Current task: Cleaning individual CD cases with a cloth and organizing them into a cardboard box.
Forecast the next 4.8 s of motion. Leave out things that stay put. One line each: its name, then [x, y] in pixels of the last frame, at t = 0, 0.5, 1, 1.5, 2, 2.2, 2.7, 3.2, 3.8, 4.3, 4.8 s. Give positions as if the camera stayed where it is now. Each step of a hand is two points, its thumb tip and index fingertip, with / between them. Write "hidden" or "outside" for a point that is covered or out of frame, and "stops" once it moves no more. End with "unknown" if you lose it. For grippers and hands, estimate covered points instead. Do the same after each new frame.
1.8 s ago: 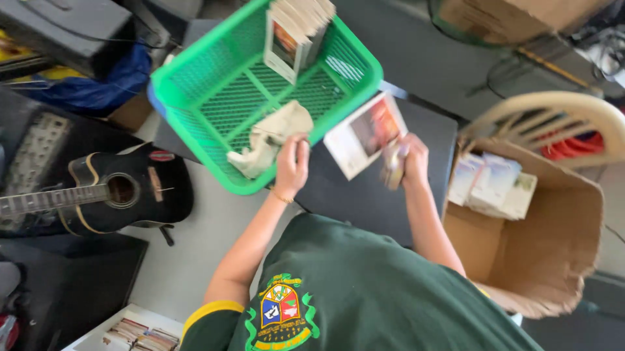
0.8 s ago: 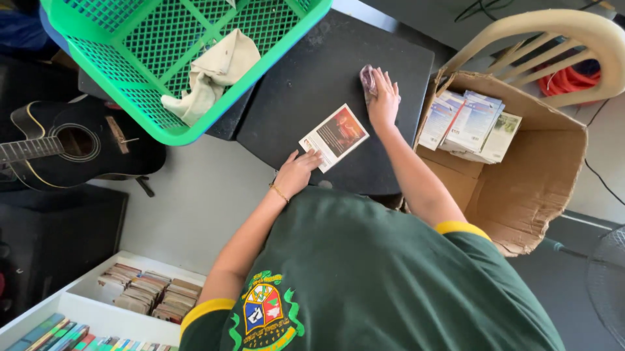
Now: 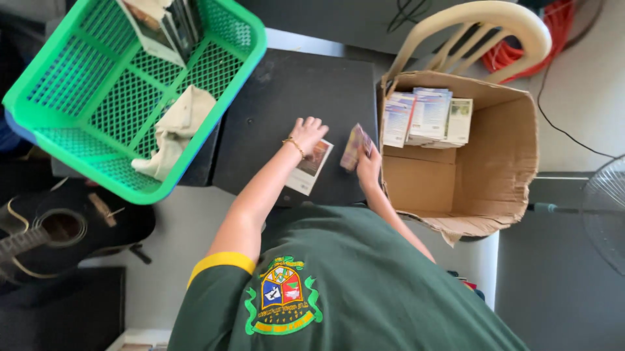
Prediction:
purple plaid cloth: [354, 148] [312, 119] [285, 115] [334, 115] [285, 163] [277, 153] [299, 166] [347, 156] [328, 132] [291, 119] [285, 165]
thin booklet with green front and white-orange back: [310, 166] [292, 149] [294, 167] [283, 156] [290, 170] [290, 178] [292, 172] [300, 168] [289, 162] [315, 128] [292, 193]
left hand: [309, 158]/[324, 131] [285, 174]/[282, 175] [288, 189]/[285, 193] [277, 182]/[275, 184] [280, 205]/[287, 193] [279, 205]/[289, 191] [278, 211]/[288, 196] [295, 172]/[315, 136] [275, 180]/[256, 166] [273, 196]/[272, 199] [286, 198]/[271, 181]
right hand: [357, 148]/[361, 135] [321, 135]/[308, 123] [291, 119]/[283, 108] [341, 122]/[340, 100] [290, 167]/[281, 170] [287, 157]/[268, 148] [305, 171]/[290, 162] [349, 157]/[354, 145] [333, 139]/[329, 137] [306, 131]/[286, 111] [291, 172]/[274, 167]

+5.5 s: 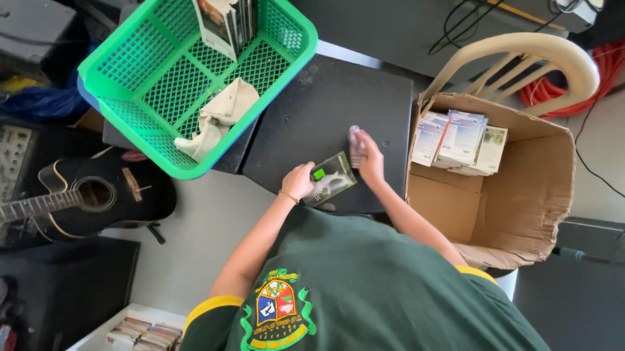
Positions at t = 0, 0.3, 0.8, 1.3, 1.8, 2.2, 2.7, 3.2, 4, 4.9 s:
purple plaid cloth: [355, 146] [320, 154] [338, 137] [357, 149] [372, 119] [360, 171] [427, 200] [468, 177] [486, 169] [295, 76]
thin booklet with green front and white-orange back: [328, 179] [321, 192] [337, 157] [344, 135] [337, 149] [335, 147] [458, 159] [506, 146] [532, 134] [514, 139]
left hand: [311, 183]/[313, 167] [322, 171]/[318, 171] [325, 147]/[333, 144] [311, 124]/[312, 116] [305, 142]/[294, 135] [309, 147]/[298, 130] [405, 166]/[406, 149] [478, 172]/[482, 168] [473, 172]/[475, 166] [293, 115]/[292, 102]
right hand: [369, 156]/[355, 132] [330, 161]/[318, 148] [353, 142]/[336, 131] [362, 141]/[353, 128] [377, 125]/[371, 114] [353, 167]/[356, 156] [439, 187]/[445, 187] [479, 167]/[480, 170] [488, 159]/[491, 167] [297, 71]/[295, 64]

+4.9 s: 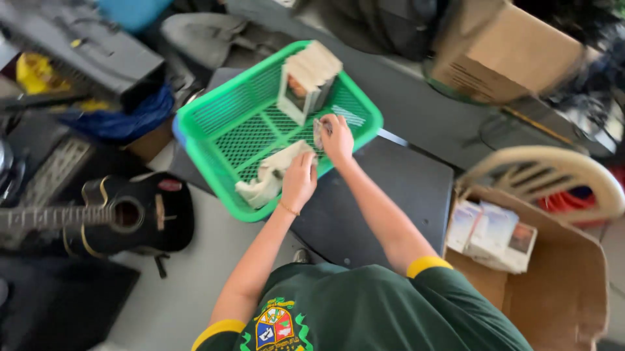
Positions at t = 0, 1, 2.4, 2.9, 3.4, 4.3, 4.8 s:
purple plaid cloth: [320, 133] [365, 180] [384, 192] [373, 200] [374, 203] [374, 197] [351, 190]
thin booklet with green front and white-orange back: [296, 94] [343, 141] [380, 199] stops
left hand: [313, 167]/[315, 156] [314, 162]/[297, 142] [380, 206]/[387, 198] [361, 211]/[354, 198] [361, 214]/[356, 202] [362, 196]/[363, 196] [360, 196]/[352, 185]
right hand: [323, 129]/[322, 123] [374, 157]/[374, 163] [384, 199]/[407, 179] [385, 213]/[405, 192] [400, 214]/[403, 202] [387, 204]/[395, 196] [363, 199]/[372, 184]

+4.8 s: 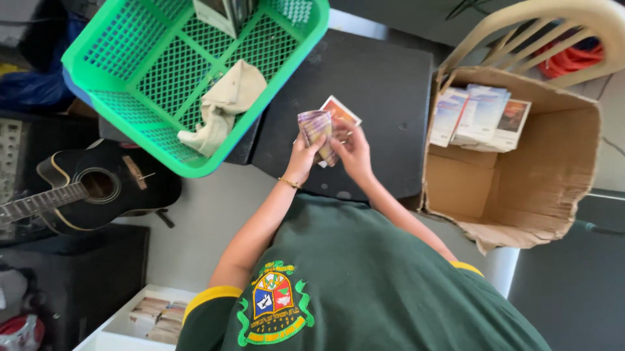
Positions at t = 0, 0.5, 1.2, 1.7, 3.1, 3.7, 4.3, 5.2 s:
purple plaid cloth: [317, 133] [328, 124] [357, 133] [339, 113] [401, 109] [349, 123] [316, 151] [371, 104]
thin booklet with green front and white-orange back: [337, 123] [337, 123] [337, 123] [337, 123] [327, 143] [319, 123] [301, 143] [321, 145]
left hand: [328, 137]/[320, 125] [313, 142]/[308, 130] [353, 131]/[342, 103] [338, 127]/[323, 117] [332, 128]/[342, 106] [307, 156]/[307, 158] [297, 153]/[290, 152] [306, 153]/[308, 148]
right hand: [332, 140]/[340, 120] [347, 121]/[346, 121] [365, 123]/[370, 111] [369, 129]/[364, 90] [403, 112]/[408, 94] [344, 124]/[341, 120] [317, 149]/[314, 134] [381, 115]/[371, 97]

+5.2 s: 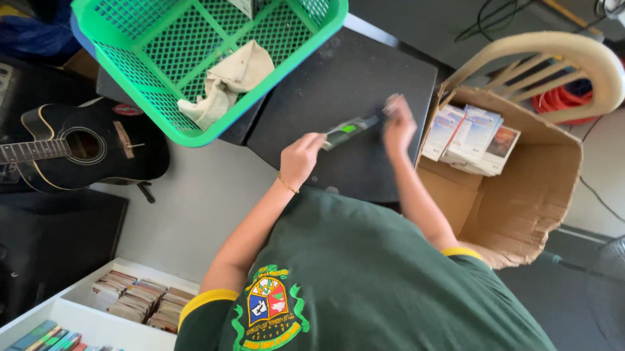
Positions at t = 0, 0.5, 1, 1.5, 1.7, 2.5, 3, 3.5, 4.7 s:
purple plaid cloth: [392, 107] [341, 127] [388, 124] [402, 154] [385, 121] [316, 154] [395, 140] [473, 202] [529, 173]
thin booklet with green front and white-orange back: [350, 130] [334, 158] [344, 148] [349, 149] [331, 137] [319, 137] [388, 133] [501, 185] [537, 146]
left hand: [322, 141]/[325, 137] [320, 178]/[334, 167] [330, 166]/[341, 160] [339, 136]/[333, 118] [310, 130]/[300, 127] [298, 146]/[286, 134] [347, 151]/[344, 133] [451, 182]/[451, 186] [467, 170]/[469, 169]
right hand: [398, 119]/[393, 100] [343, 133]/[332, 127] [391, 131]/[383, 124] [400, 153]/[407, 138] [388, 133]/[380, 118] [325, 162]/[303, 150] [399, 139]/[395, 136] [480, 189]/[486, 187] [535, 165]/[549, 176]

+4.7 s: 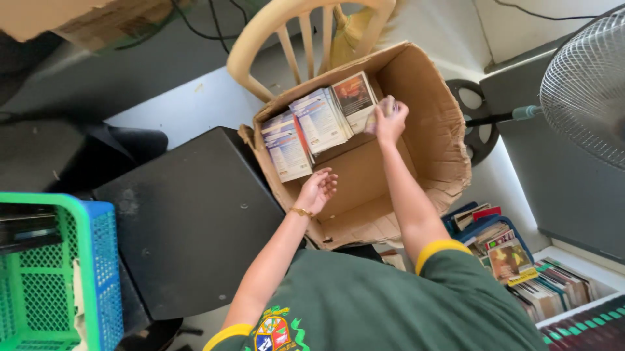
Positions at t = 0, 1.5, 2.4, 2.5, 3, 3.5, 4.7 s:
purple plaid cloth: [381, 115] [54, 243] [226, 222] [199, 251] [168, 252] [217, 194] [194, 224]
thin booklet with green front and white-orange back: [355, 100] [291, 174] stops
thin booklet with green front and white-orange back: hidden [32, 246] [210, 246] [213, 246] [211, 251] [206, 249] [213, 243]
left hand: [326, 173]/[328, 169] [106, 292]/[85, 290] [196, 276]/[200, 280] [198, 276]/[202, 280] [194, 282]/[198, 282] [221, 276]/[228, 279] [212, 274]/[201, 275]
right hand: [377, 106]/[398, 101] [32, 245]/[43, 236] [219, 223]/[218, 207] [203, 257]/[197, 255] [180, 250]/[161, 259] [224, 190]/[194, 181] [197, 227]/[189, 233]

